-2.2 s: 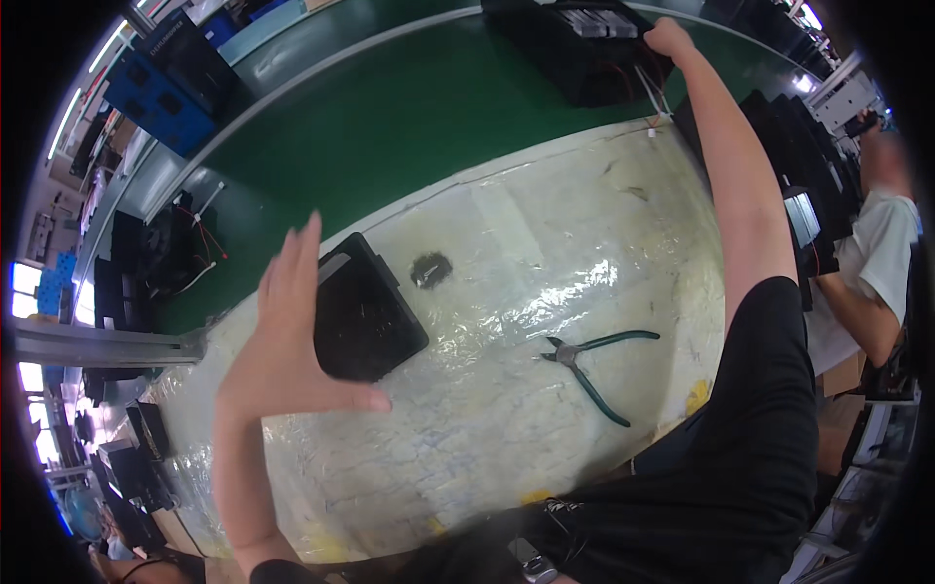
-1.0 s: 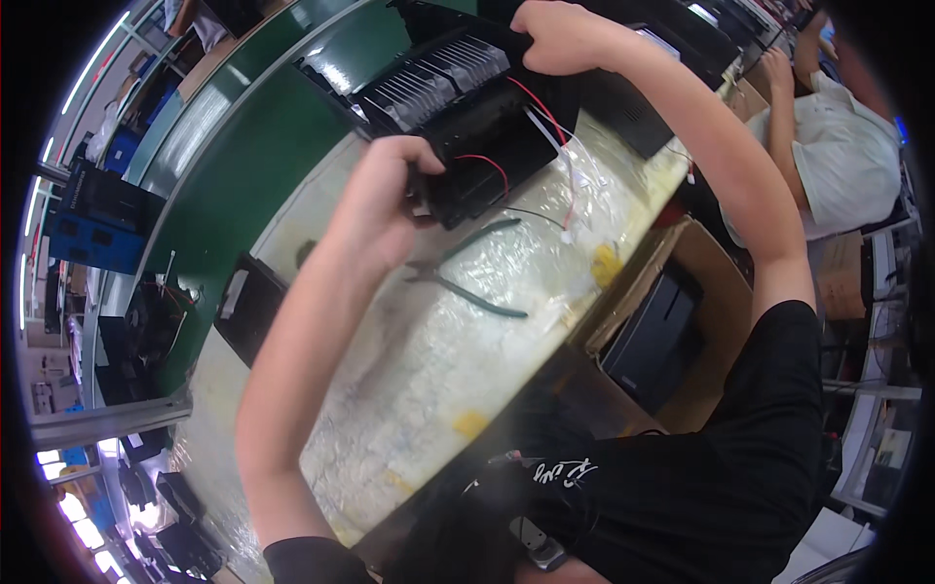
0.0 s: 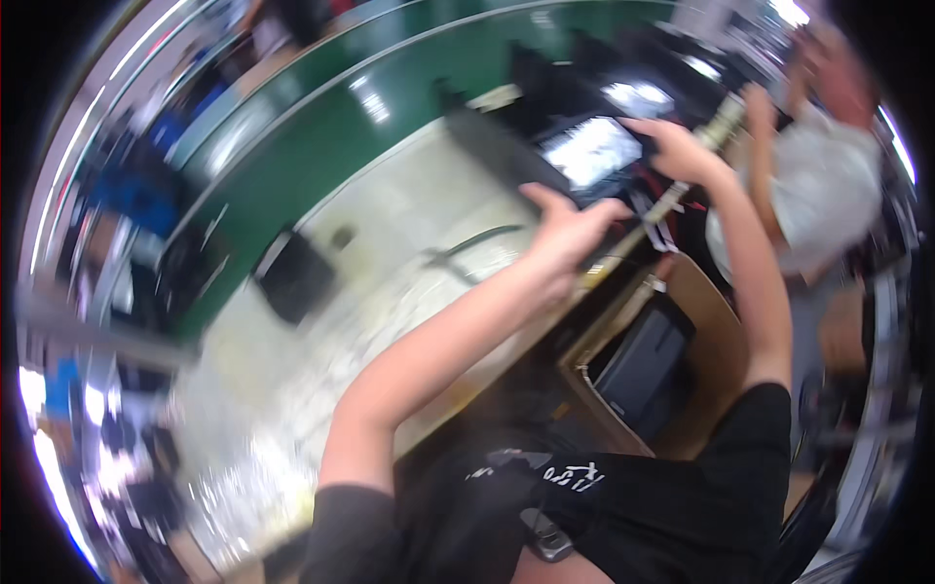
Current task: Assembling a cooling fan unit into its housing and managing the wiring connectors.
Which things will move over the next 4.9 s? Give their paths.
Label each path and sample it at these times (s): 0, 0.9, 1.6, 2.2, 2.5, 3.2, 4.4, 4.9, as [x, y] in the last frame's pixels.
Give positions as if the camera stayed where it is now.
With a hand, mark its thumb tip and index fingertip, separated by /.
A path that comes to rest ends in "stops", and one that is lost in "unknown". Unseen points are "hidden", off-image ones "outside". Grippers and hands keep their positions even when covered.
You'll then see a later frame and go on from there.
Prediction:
black plastic housing with heatsink: [570, 153] [547, 162] stops
small black parts bin: [295, 274] [293, 272] [230, 412] [389, 182] [401, 183] stops
black cooling fan unit with wires: [183, 270] [183, 270] [183, 270] [183, 270] [183, 270] [213, 215] [293, 473] [319, 421]
left hand: [620, 211]/[523, 196] [281, 277]/[273, 282] [216, 430]/[228, 409] [367, 182]/[380, 183] [292, 191]/[281, 219] [218, 213]/[209, 254] [345, 492]/[290, 450] [312, 450]/[298, 427]
right hand: [658, 156]/[620, 119] [320, 249]/[328, 243] [283, 331]/[288, 318] [445, 324]/[431, 276] [459, 361]/[451, 331] [423, 369]/[418, 358] [400, 414]/[340, 303] [381, 356]/[373, 291]

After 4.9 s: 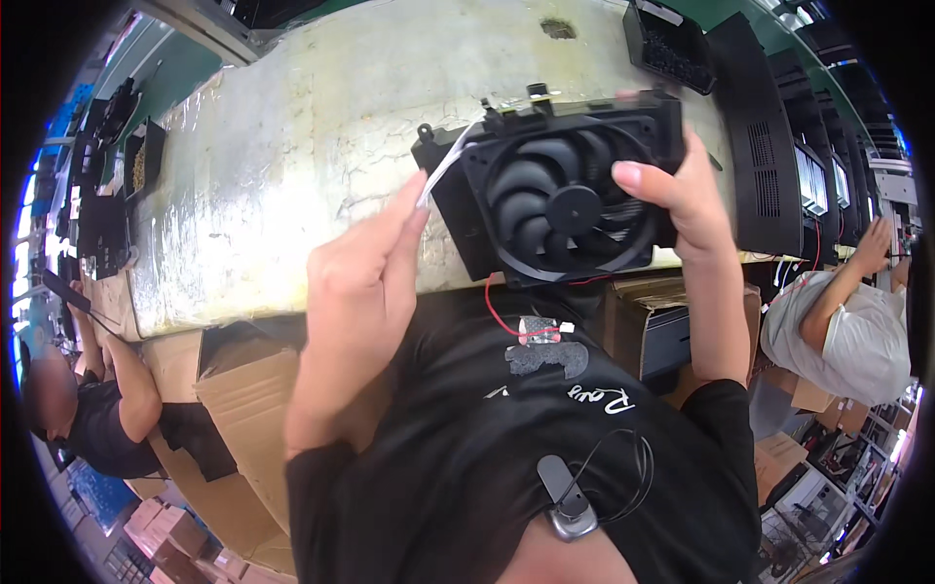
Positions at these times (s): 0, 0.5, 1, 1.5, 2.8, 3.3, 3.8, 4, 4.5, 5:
black cooling fan unit with wires: [562, 193] [480, 148] [482, 148] [490, 146] [500, 144] [496, 152] [493, 154] [493, 157] [481, 160] [480, 162]
thin black cable tie: hidden hidden hidden hidden [458, 49] [425, 58] [411, 64] [415, 107] [414, 122] [413, 137]
left hand: [418, 218]/[421, 176] [396, 178]/[389, 144] [399, 181]/[394, 142] [408, 177]/[401, 138] [399, 162]/[402, 137] [397, 174]/[401, 150] [399, 170]/[402, 150] [398, 175]/[410, 159] [418, 194]/[395, 158] [416, 186]/[407, 150]
right hand: [613, 171]/[612, 103] [608, 102]/[612, 65] [683, 69]/[676, 54] [696, 66]/[699, 48] [443, 71]/[439, 66] [418, 77]/[420, 67] [406, 79]/[398, 62] [414, 93]/[412, 89] [413, 123]/[413, 121] [417, 134]/[418, 128]

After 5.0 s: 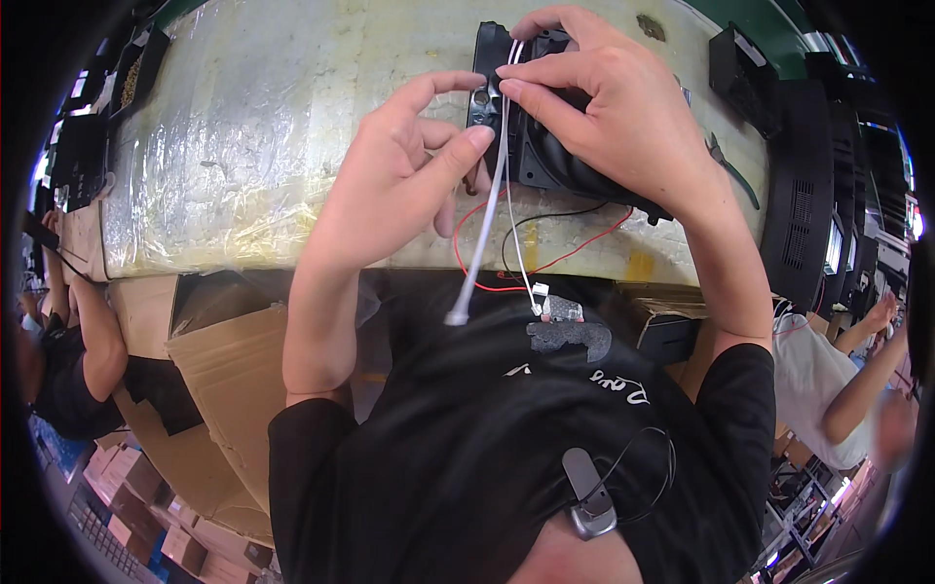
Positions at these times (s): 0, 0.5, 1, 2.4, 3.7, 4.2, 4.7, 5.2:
green-handled cutting pliers: [726, 164] [726, 164] [726, 164] [726, 164] [726, 164] [726, 164] [762, 182] [558, 111]
black cooling fan unit with wires: [567, 134] [571, 123] [581, 127] [556, 138] [568, 126] [542, 126] [590, 127] [576, 122]
thin black cable tie: [500, 84] [493, 99] [500, 102] [510, 124] [476, 108] [483, 114] [475, 76] [474, 76]
left hand: [494, 139]/[481, 95] [479, 115]/[492, 114] [494, 124]/[486, 103] [504, 139]/[502, 122] [471, 121]/[484, 102] [467, 122]/[489, 97] [472, 93]/[472, 91] [479, 94]/[474, 95]
right hand: [523, 84]/[517, 77] [536, 86]/[515, 72] [541, 99]/[519, 85] [538, 132]/[529, 124] [505, 119]/[504, 120] [709, 160]/[737, 144] [729, 186]/[748, 156] [647, 141]/[581, 73]

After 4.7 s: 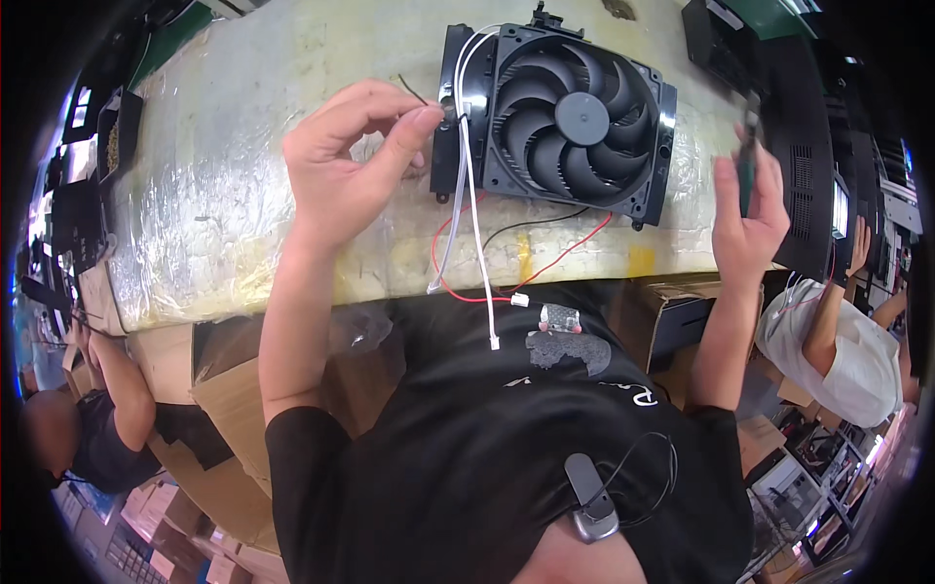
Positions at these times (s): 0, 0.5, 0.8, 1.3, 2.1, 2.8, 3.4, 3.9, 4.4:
green-handled cutting pliers: [748, 153] [513, 124] [508, 128] [740, 134] [719, 144] stops
black cooling fan unit with wires: [570, 120] [554, 116] [556, 115] [606, 93] [540, 122] [510, 123] [625, 156] [776, 220] [690, 234]
black plastic housing shell: outside outside outside outside outside hidden outside [512, 74] [467, 89]
left hand: [427, 120]/[427, 118] [433, 120]/[428, 123] [435, 119]/[430, 117] [291, 302]/[297, 305] outside unknown
right hand: [716, 162]/[731, 127] [609, 139]/[524, 82] [595, 146]/[537, 106] [721, 137]/[736, 116] [533, 186]/[491, 117] [508, 163]/[491, 95] [668, 269]/[730, 199] [819, 313]/[815, 245] [710, 264]/[639, 196]

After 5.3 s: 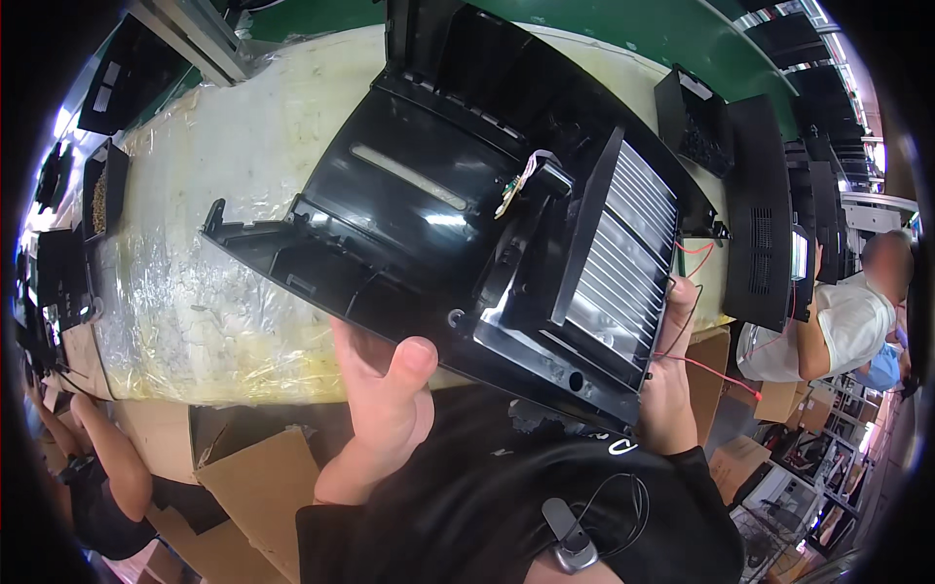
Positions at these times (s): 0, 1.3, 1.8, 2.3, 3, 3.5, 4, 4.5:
black cooling fan unit with wires: [592, 270] [541, 234] [536, 233] outside outside stops
black plastic housing shell: [446, 204] [503, 199] [489, 187] outside outside stops
black cooling fan unit with wires: outside outside outside outside outside outside hidden [733, 360]
left hand: [424, 346]/[364, 259] [405, 363]/[337, 277] [499, 327]/[419, 256] outside outside outside outside [559, 382]/[563, 255]
right hand: [681, 278]/[619, 237] [754, 355]/[736, 327] [650, 146]/[604, 156] outside outside outside unknown

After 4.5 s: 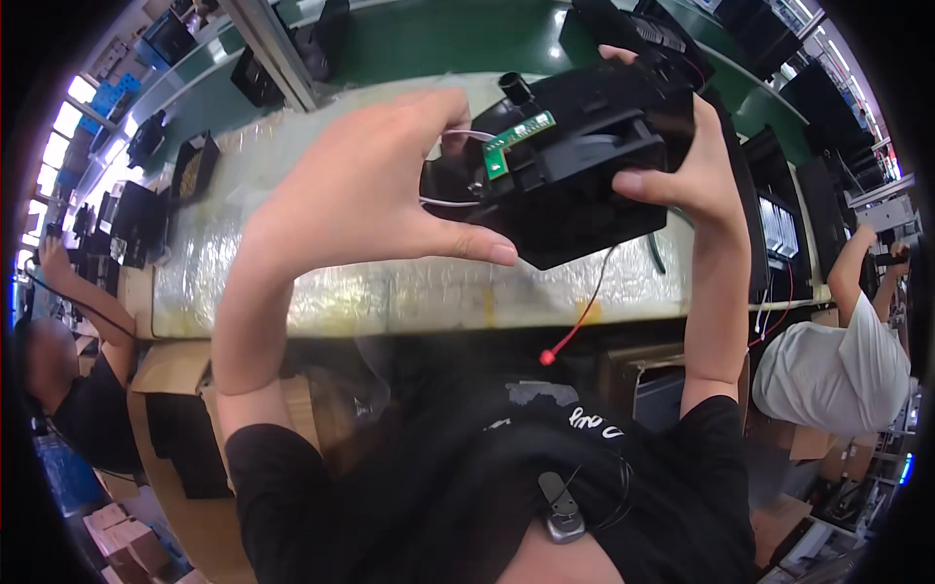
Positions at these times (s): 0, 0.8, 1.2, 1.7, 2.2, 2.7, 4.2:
black cooling fan unit with wires: [577, 161] [483, 209] [492, 214] [491, 219] [495, 223] [499, 223] [483, 218]
thin black cable tie: hidden hidden hidden [660, 134] [626, 126] [555, 117] [436, 174]
left hand: [482, 237]/[451, 129] [416, 204]/[412, 186] [443, 221]/[416, 192] [413, 236]/[417, 216] [411, 239]/[413, 215] [417, 244]/[417, 222] [419, 248]/[424, 225]
right hand: [609, 177]/[611, 57] [512, 186]/[517, 174] [660, 135]/[664, 124] [666, 135]/[677, 139] [696, 151]/[697, 142] [609, 137]/[581, 112] [435, 150]/[437, 154]

